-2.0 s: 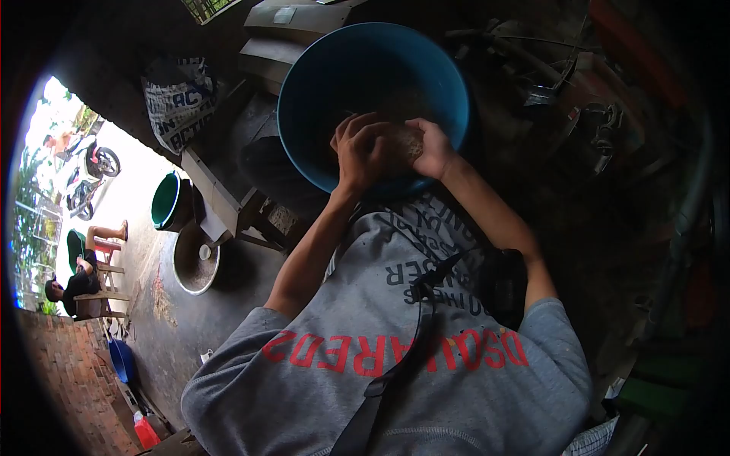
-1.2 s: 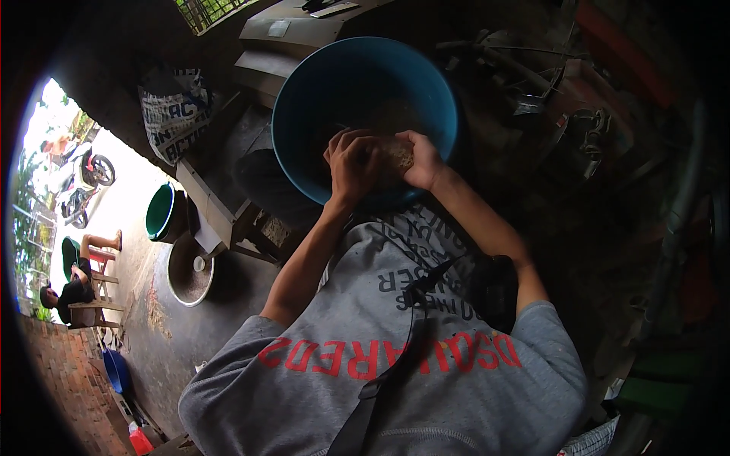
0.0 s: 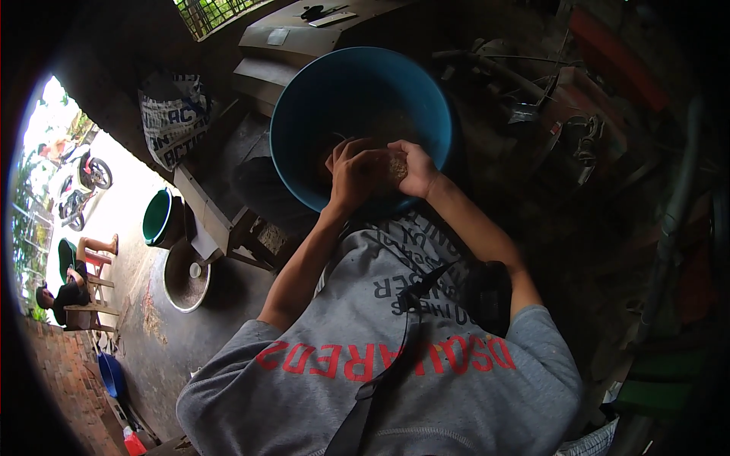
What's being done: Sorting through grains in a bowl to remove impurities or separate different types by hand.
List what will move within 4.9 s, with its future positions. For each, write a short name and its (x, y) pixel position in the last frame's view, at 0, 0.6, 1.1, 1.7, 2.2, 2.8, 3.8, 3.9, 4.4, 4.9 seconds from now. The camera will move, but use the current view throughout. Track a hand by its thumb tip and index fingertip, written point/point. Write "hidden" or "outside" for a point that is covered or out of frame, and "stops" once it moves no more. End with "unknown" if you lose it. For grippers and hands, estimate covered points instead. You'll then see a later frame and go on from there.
left hand: (380, 165)/(384, 153) (349, 149)/(346, 138) (375, 164)/(374, 155) (374, 159)/(371, 151) (374, 159)/(373, 150) (364, 154)/(364, 145) (361, 156)/(361, 145) (370, 159)/(370, 149) (366, 158)/(366, 145) (374, 160)/(373, 150)

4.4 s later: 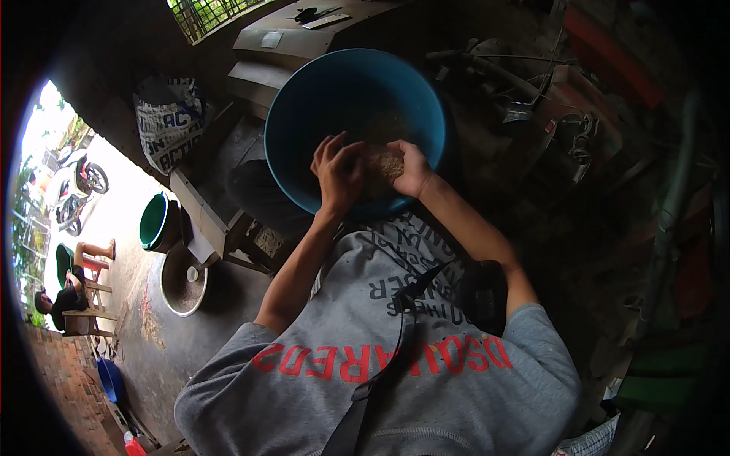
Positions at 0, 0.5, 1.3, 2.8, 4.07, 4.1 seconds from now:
left hand: (362, 159)/(361, 146) (369, 161)/(368, 151) (382, 174)/(382, 159) stops

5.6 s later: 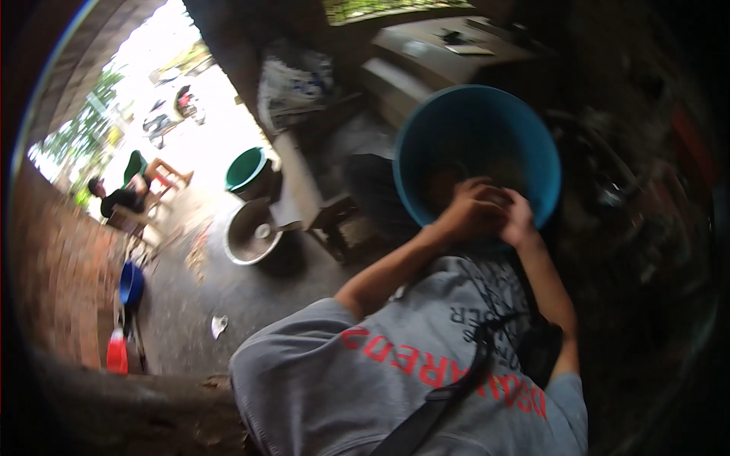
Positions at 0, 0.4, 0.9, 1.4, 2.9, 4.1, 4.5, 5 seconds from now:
left hand: (495, 226)/(504, 215) (496, 212)/(501, 200) (502, 227)/(510, 217) (491, 217)/(499, 203) (492, 214)/(498, 202) (452, 169)/(453, 159) (476, 189)/(480, 179) (488, 201)/(490, 192)

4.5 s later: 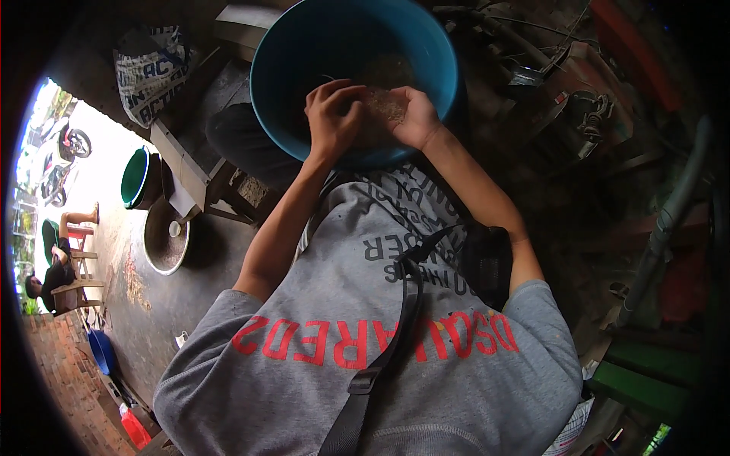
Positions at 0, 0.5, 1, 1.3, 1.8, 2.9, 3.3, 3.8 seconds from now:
left hand: (357, 100)/(359, 89) (375, 110)/(375, 99) (362, 99)/(361, 91) (368, 105)/(367, 94) (367, 104)/(363, 95) (364, 108)/(366, 97) (373, 113)/(375, 100) (368, 104)/(371, 93)
right hand: (394, 91)/(371, 88) (397, 88)/(379, 86) (395, 88)/(373, 85) (395, 89)/(375, 87) (395, 88)/(374, 85) (402, 84)/(374, 84) (409, 79)/(377, 82) (404, 82)/(374, 85)

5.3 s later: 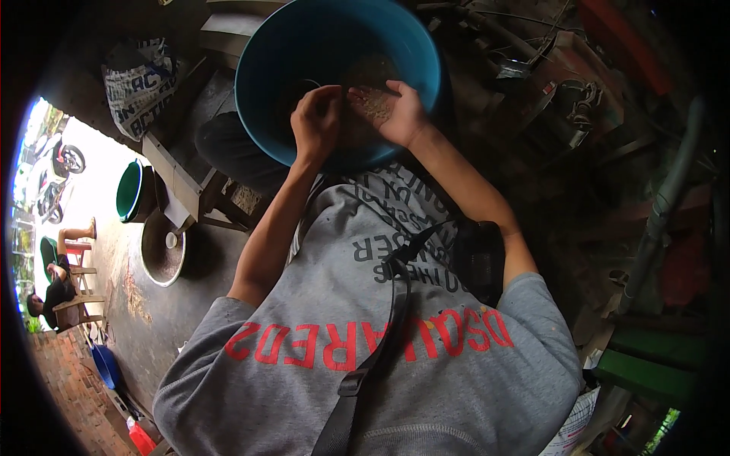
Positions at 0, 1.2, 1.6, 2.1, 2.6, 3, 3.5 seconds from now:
handful of grains: (373, 107) (382, 61) hidden hidden hidden hidden hidden
handful of grains: hidden hidden hidden (367, 86) (381, 102) stops
left hand: (337, 100)/(338, 89) (299, 98)/(301, 84) (306, 96)/(308, 85) (306, 96)/(309, 84) (339, 104)/(347, 94) (366, 115)/(368, 101) (364, 115)/(366, 101)
right hand: (388, 81)/(360, 85) (371, 38)/(366, 39) (362, 128)/(363, 109) (361, 72)/(365, 89) (389, 83)/(373, 78) (392, 84)/(365, 80) (388, 84)/(362, 81)

